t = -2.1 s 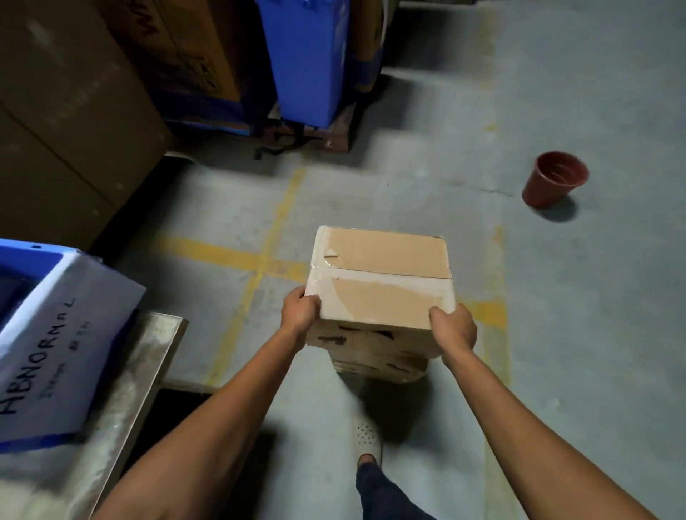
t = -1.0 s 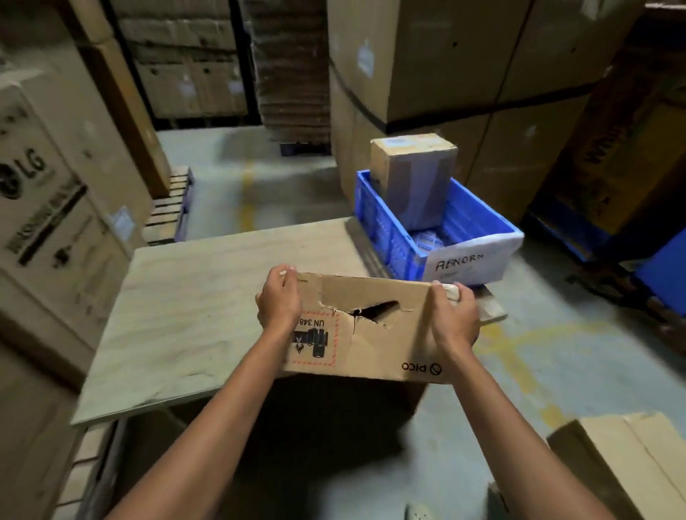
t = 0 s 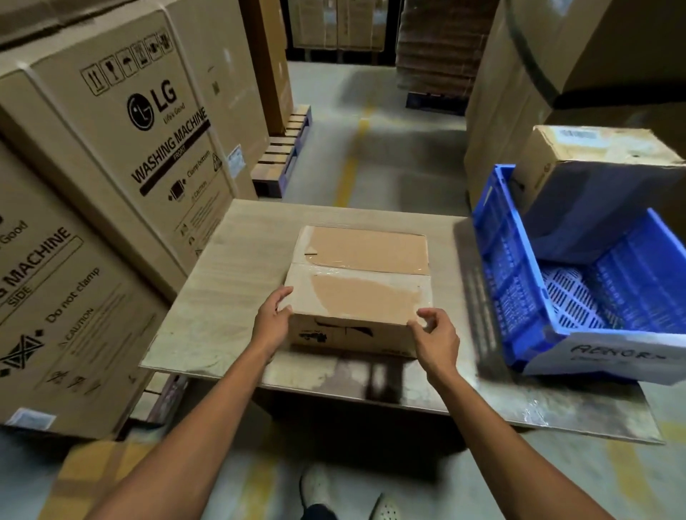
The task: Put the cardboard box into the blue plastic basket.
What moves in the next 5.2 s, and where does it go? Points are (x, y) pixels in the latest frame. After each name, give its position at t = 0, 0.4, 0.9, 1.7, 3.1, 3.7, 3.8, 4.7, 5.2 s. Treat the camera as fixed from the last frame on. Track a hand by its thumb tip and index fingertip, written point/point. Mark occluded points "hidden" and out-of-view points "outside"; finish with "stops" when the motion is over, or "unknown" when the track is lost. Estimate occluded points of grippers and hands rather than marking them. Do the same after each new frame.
torn PICO cardboard box: (361, 287) (351, 261) (350, 260) (348, 260) (349, 259) (350, 248) (350, 236) (350, 225) (352, 229)
left hand: (287, 310)/(292, 289) (308, 286)/(310, 282) (330, 278)/(328, 253) (332, 241)/(332, 222) (341, 280)/(334, 237) (300, 187)/(289, 191) (292, 174)/(291, 185) (325, 232)/(328, 227) (324, 211)/(324, 198)
right hand: (412, 322)/(418, 314) (371, 286)/(374, 282) (340, 283)/(357, 273) (323, 262)/(338, 226) (339, 283)/(365, 249) (411, 205)/(430, 212) (421, 193)/(430, 208) (333, 229)/(337, 225) (328, 219)/(336, 212)

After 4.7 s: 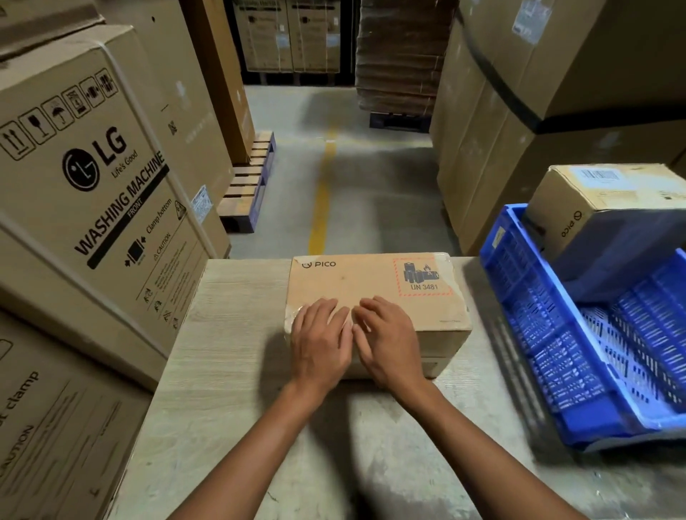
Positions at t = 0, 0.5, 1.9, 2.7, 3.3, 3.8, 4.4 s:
left hand: (346, 323)/(345, 312) (337, 292)/(333, 272) (389, 320)/(389, 320) (395, 289)/(381, 264) (314, 268)/(299, 265) (311, 341)/(305, 340) (332, 332)/(333, 324)
right hand: (356, 322)/(358, 312) (345, 304)/(349, 289) (398, 316)/(405, 315) (410, 287)/(418, 276) (434, 277)/(472, 257) (420, 342)/(444, 343) (354, 344)/(366, 336)

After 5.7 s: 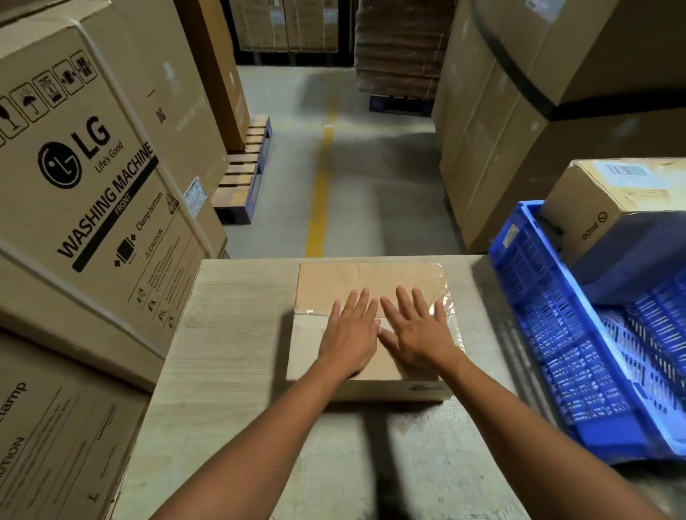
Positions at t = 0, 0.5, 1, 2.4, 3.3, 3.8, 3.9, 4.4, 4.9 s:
left hand: (376, 319)/(373, 294) (380, 342)/(387, 325) (398, 372)/(399, 378) (328, 281)/(298, 268) (301, 320)/(293, 308) (331, 313)/(334, 307) (331, 314)/(335, 299) (323, 298)/(309, 272) (344, 294)/(349, 271)
right hand: (378, 326)/(384, 295) (392, 346)/(394, 339) (411, 375)/(414, 375) (411, 305)/(440, 279) (446, 314)/(468, 319) (357, 316)/(363, 306) (343, 317)/(353, 308) (331, 314)/(336, 299) (349, 306)/(364, 276)

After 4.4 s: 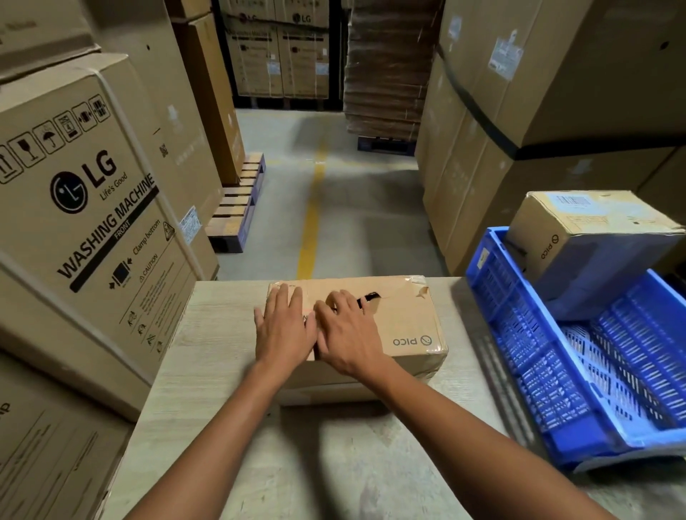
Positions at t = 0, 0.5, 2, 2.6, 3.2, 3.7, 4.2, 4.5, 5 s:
torn PICO cardboard box: (354, 335) (353, 337) (353, 337) (379, 313) (358, 311) (331, 315) stops
left hand: (310, 310)/(298, 287) (329, 307)/(334, 287) (316, 298)/(290, 280) (308, 303)/(297, 314) (329, 289)/(323, 264) (291, 306)/(291, 285) (315, 307)/(310, 313) (324, 296)/(325, 275) (325, 263)/(326, 253)
right hand: (317, 324)/(322, 312) (334, 316)/(348, 292) (409, 313)/(433, 317) (386, 248)/(396, 241) (389, 287)/(384, 271) (358, 309)/(358, 300) (347, 315)/(353, 314) (329, 300)/(335, 288) (327, 277)/(330, 259)

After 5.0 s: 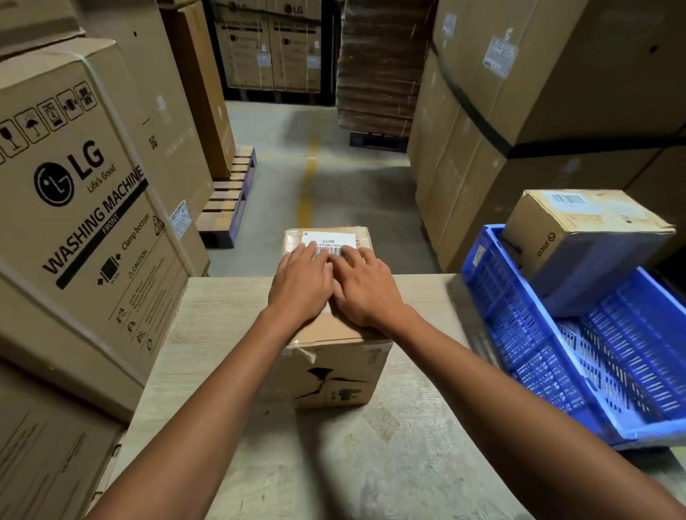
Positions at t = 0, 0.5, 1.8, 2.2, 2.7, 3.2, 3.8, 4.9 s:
torn PICO cardboard box: (334, 316) (332, 314) (353, 347) (345, 327) (345, 330) stops
left hand: (327, 259)/(327, 249) (269, 261)/(309, 275) (302, 277)/(332, 297) (275, 261)/(314, 270) (281, 293)/(301, 306) (343, 324)/(345, 318) (336, 290)/(335, 280) (310, 251)/(301, 249)
right hand: (330, 274)/(331, 256) (377, 265)/(352, 288) (391, 293)/(364, 309) (424, 269)/(387, 291) (405, 303)/(380, 322) (357, 333)/(357, 330) (344, 307)/(350, 301) (321, 317)/(327, 301)

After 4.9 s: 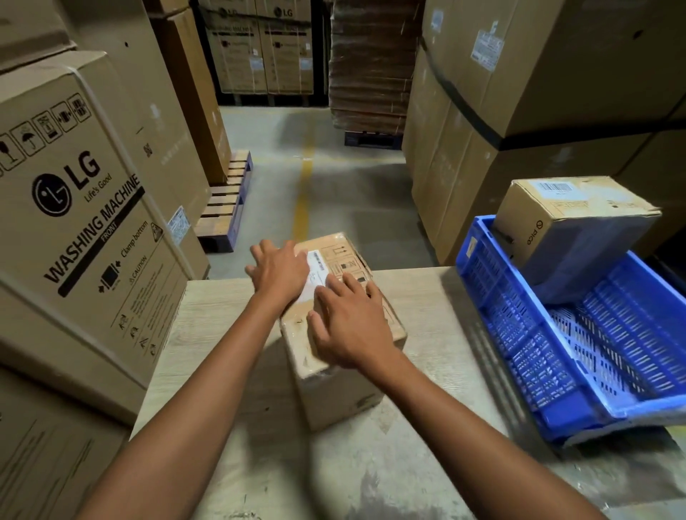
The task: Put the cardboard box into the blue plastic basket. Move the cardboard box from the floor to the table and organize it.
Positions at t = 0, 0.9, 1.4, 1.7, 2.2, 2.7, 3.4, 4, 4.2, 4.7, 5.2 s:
torn PICO cardboard box: (338, 327) (391, 288) outside outside outside outside outside outside outside hidden hidden
left hand: (302, 248)/(294, 247) (335, 246)/(332, 228) (586, 137)/(576, 104) outside (663, 217)/(646, 195) (616, 259)/(595, 231) (651, 260)/(619, 235) outside outside outside outside
right hand: (313, 311)/(319, 296) (456, 260)/(477, 235) outside outside outside outside outside outside outside outside outside

